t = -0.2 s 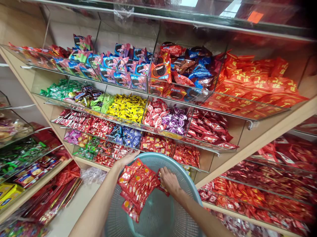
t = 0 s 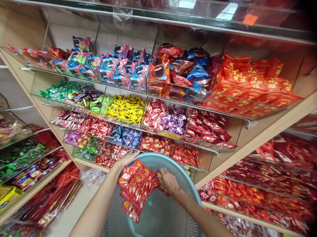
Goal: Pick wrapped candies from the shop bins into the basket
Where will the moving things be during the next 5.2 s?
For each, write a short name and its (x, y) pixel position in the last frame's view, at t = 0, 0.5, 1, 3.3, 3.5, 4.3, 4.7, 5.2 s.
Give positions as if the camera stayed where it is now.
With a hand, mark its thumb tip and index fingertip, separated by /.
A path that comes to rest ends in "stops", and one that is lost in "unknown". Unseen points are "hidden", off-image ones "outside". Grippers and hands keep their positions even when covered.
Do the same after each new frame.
right hand: (161, 178)/(160, 174) (162, 156)/(161, 156) (160, 147)/(155, 145) unknown

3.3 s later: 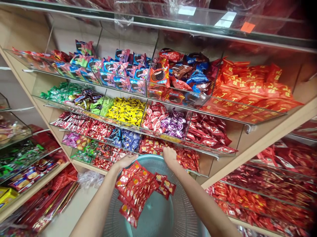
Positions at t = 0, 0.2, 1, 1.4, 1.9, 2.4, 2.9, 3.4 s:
dark red candy packet: hidden hidden (161, 200) (156, 202) stops

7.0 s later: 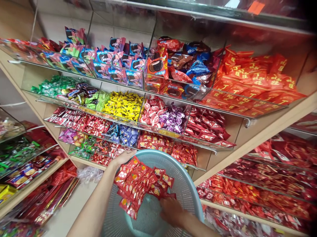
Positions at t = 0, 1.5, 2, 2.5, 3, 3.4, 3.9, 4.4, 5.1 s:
dark red candy packet: (168, 180) (167, 180) (167, 179) (166, 178) (166, 179) (166, 179) (171, 183) (169, 187) (169, 196)
dark red candy packet: hidden hidden (160, 186) (158, 191) (157, 191) stops
right hand: (164, 210)/(162, 205) (169, 145)/(167, 146) (164, 179)/(167, 182) (163, 186)/(165, 188) unknown

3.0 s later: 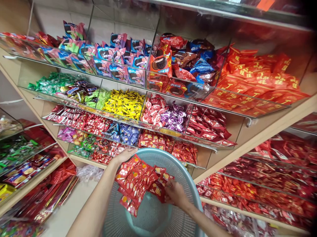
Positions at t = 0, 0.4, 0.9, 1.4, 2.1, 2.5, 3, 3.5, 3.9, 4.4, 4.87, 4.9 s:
light blue plastic basket: (153, 198) (153, 198) (153, 198) (152, 197) (153, 197) (153, 195) stops
dark red candy packet: (167, 177) (166, 177) (171, 182) (170, 186) (169, 194) (169, 191) (170, 190) stops
dark red candy packet: hidden hidden hidden hidden hidden hidden hidden hidden (153, 143) (164, 163) (160, 167) (159, 167)

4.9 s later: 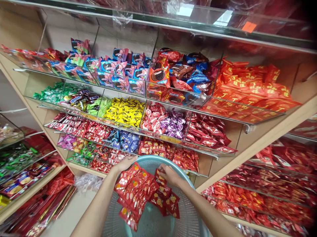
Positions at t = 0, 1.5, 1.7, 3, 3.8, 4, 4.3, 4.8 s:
right hand: (161, 173)/(160, 170) (143, 153)/(143, 149) (144, 153)/(145, 149) (170, 180)/(172, 182) (168, 163)/(166, 162) (167, 151)/(167, 152) unknown

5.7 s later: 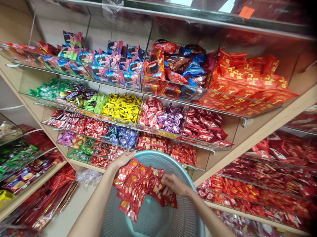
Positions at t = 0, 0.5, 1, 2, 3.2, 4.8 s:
light blue plastic basket: (153, 200) (153, 199) (153, 199) (152, 197) (141, 189) hidden
red candy packet with orange ovals: (128, 210) (128, 210) (130, 211) (130, 221) (112, 206) hidden
dark red candy packet: (159, 185) (160, 184) (159, 184) (160, 187) (149, 185) hidden
left hand: (136, 153)/(139, 155) (137, 153)/(138, 158) (136, 153)/(138, 158) (131, 157)/(134, 163) (128, 152)/(130, 159) unknown
right hand: (162, 181)/(164, 185) (165, 176)/(164, 177) (193, 193)/(196, 184) (191, 186)/(190, 176) (181, 191)/(182, 183) (156, 140)/(154, 142)

